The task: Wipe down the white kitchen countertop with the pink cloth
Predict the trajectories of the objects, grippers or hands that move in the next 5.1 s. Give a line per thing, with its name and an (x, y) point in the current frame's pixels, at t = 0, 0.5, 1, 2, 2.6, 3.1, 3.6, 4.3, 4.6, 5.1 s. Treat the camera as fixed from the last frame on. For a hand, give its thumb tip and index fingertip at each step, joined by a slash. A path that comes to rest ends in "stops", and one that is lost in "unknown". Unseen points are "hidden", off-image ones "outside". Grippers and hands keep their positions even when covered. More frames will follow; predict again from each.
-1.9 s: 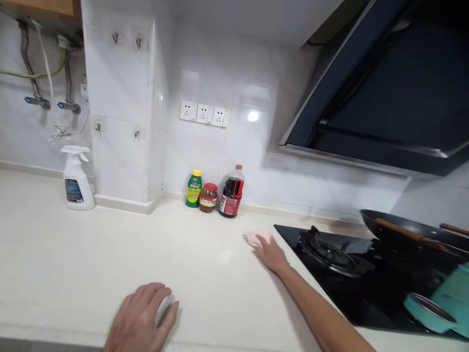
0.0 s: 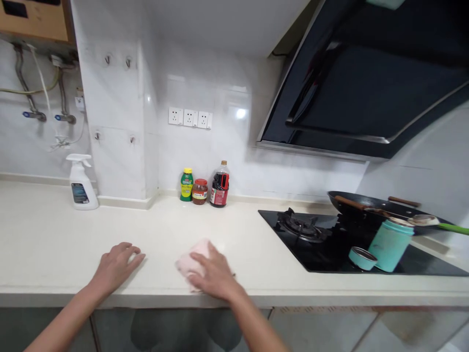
pink cloth: (194, 262) (236, 255) (216, 234) (212, 210) (138, 221) (167, 249) (184, 219) (159, 294) (180, 297) (146, 299)
left hand: (140, 255)/(140, 254) (116, 262)/(117, 252) (120, 258)/(117, 253) (120, 266)/(121, 257) (111, 258)/(112, 249) (110, 257)/(112, 251) (110, 254)/(115, 255) (114, 257)/(113, 258) (121, 262)/(116, 263) (121, 261)/(122, 263)
right hand: (189, 281)/(192, 256) (239, 267)/(238, 251) (211, 245)/(215, 232) (206, 216)/(211, 209) (137, 232)/(139, 221) (178, 261)/(172, 246) (181, 226)/(183, 218) (180, 313)/(161, 291) (191, 315)/(180, 288) (156, 313)/(141, 290)

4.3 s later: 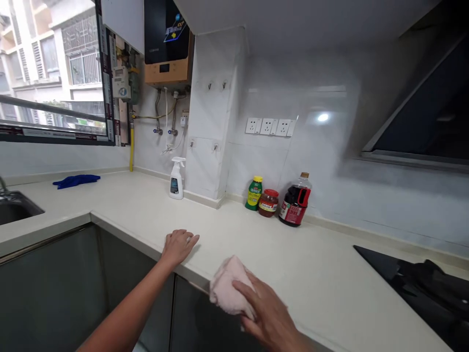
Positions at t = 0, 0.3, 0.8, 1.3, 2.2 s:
pink cloth: (232, 286) (251, 300) (220, 285) (203, 275) (197, 279)
left hand: (197, 237)/(194, 239) (201, 243)/(196, 243) (203, 243)/(200, 245) (207, 250)/(204, 251) (205, 247)/(203, 249)
right hand: (250, 316)/(235, 284) (261, 325)/(253, 290) (226, 303)/(218, 275) (201, 291)/(200, 265) (199, 288)/(204, 262)

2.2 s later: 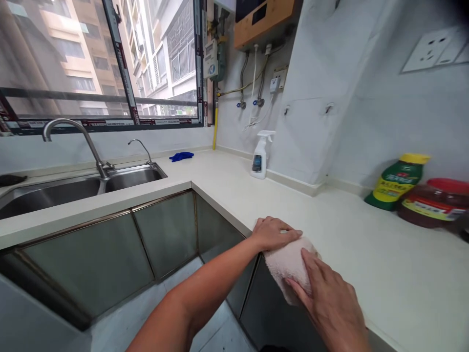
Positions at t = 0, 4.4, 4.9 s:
pink cloth: (291, 264) hidden (296, 224)

